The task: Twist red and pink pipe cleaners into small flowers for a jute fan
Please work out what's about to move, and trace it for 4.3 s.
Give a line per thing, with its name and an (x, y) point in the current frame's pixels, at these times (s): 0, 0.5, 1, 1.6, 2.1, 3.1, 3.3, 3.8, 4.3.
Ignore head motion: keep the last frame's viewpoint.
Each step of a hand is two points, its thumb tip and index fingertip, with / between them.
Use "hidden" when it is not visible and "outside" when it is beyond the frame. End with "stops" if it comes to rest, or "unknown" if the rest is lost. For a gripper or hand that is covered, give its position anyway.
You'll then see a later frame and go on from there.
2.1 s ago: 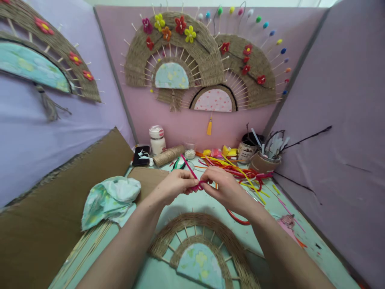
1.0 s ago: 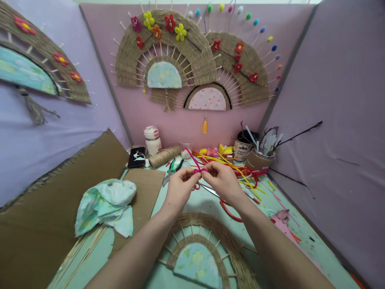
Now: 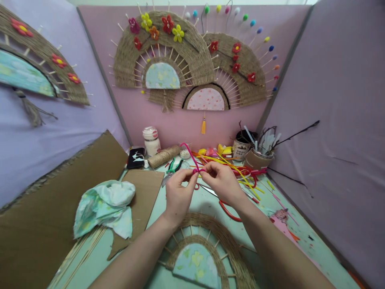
left hand: (198, 174)/(199, 175) (198, 181)/(204, 183) (203, 178)/(201, 181) (201, 177)/(198, 180) (200, 175)/(200, 176) (199, 175)/(197, 179) (199, 175)/(197, 180) (200, 176)/(198, 181) (200, 172)/(201, 177)
right hand: (202, 172)/(203, 176) (207, 180)/(207, 183) (206, 178)/(206, 180) (203, 176)/(202, 180) (200, 172)/(200, 176) (201, 167)/(201, 175) (199, 171)/(202, 177) (201, 172)/(199, 174) (201, 170)/(200, 172)

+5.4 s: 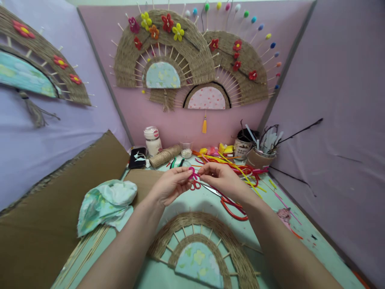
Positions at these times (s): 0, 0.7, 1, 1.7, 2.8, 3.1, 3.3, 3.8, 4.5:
right hand: (200, 177)/(198, 176) (199, 174)/(200, 178) (197, 174)/(199, 178) (198, 174)/(200, 179) (198, 176)/(201, 180) (200, 172)/(200, 174) (201, 168)/(202, 174) (198, 169)/(194, 165) (200, 171)/(195, 169)

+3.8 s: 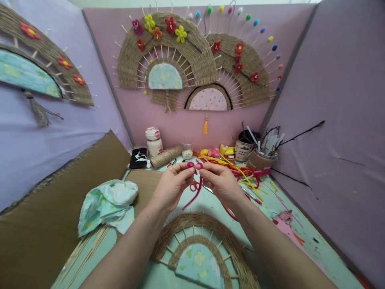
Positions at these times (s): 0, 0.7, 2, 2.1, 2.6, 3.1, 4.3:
right hand: (199, 170)/(195, 166) (202, 172)/(197, 170) (201, 169)/(198, 169) (201, 169)/(199, 169) (201, 168)/(199, 170) (203, 175)/(195, 170) (200, 174)/(199, 175)

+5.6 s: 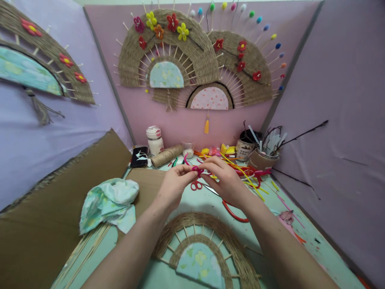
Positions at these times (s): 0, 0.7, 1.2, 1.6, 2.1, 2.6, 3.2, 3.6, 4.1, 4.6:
magenta pipe cleaner: (198, 170) (201, 171) (201, 174) (204, 176) (198, 169) (200, 173) (199, 172) (201, 173) stops
left hand: (201, 171)/(197, 172) (202, 174)/(203, 173) (203, 176)/(202, 176) (207, 177)/(205, 175) (199, 171)/(199, 170) (202, 172)/(198, 175) (200, 171)/(196, 172) (201, 172)/(200, 171) (201, 173)/(201, 172) (202, 175)/(202, 172)
right hand: (204, 174)/(197, 169) (207, 174)/(209, 177) (206, 173)/(210, 180) (208, 171)/(202, 168) (201, 175)/(198, 178) (201, 179)/(198, 181) (206, 169)/(202, 171) (203, 169)/(204, 174) (203, 171)/(206, 178) (204, 175)/(206, 181)

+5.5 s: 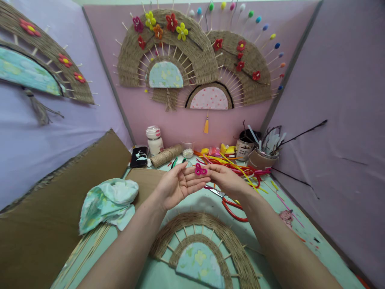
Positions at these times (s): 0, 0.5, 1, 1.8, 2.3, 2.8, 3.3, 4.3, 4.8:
left hand: (189, 164)/(202, 168) (203, 175)/(205, 171) (202, 172)/(204, 174) (201, 169)/(203, 166) (200, 171)/(203, 169) (201, 176)/(202, 169) (201, 171)/(201, 170) (202, 173)/(200, 173) (205, 175)/(204, 175)
right hand: (203, 171)/(200, 173) (203, 178)/(195, 169) (202, 174)/(194, 169) (201, 174)/(197, 163) (205, 169)/(198, 167) (209, 170)/(208, 175) (206, 170)/(204, 169) (204, 172)/(203, 175) (206, 169)/(207, 173)

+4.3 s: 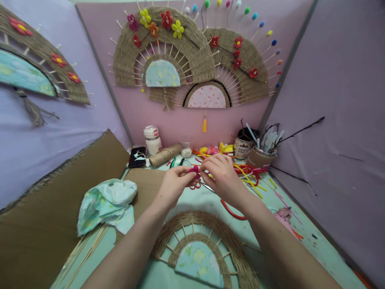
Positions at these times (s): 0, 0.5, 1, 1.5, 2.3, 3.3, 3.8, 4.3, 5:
magenta pipe cleaner: (196, 172) (198, 173) (202, 177) (199, 176) (194, 174) (192, 170) (190, 165) (187, 164) (189, 169)
left hand: (200, 172)/(198, 173) (203, 174)/(202, 174) (206, 179)/(204, 174) (205, 176)/(204, 174) (198, 173)/(197, 174) (198, 169)/(195, 171) (193, 165)/(190, 166) (190, 165)/(189, 164) (193, 166)/(190, 170)
right hand: (202, 171)/(201, 174) (204, 168)/(204, 173) (204, 174)/(204, 177) (203, 173)/(204, 179) (202, 170)/(199, 174) (203, 172)/(197, 175) (196, 175)/(189, 164) (190, 179)/(187, 158) (193, 176)/(187, 166)

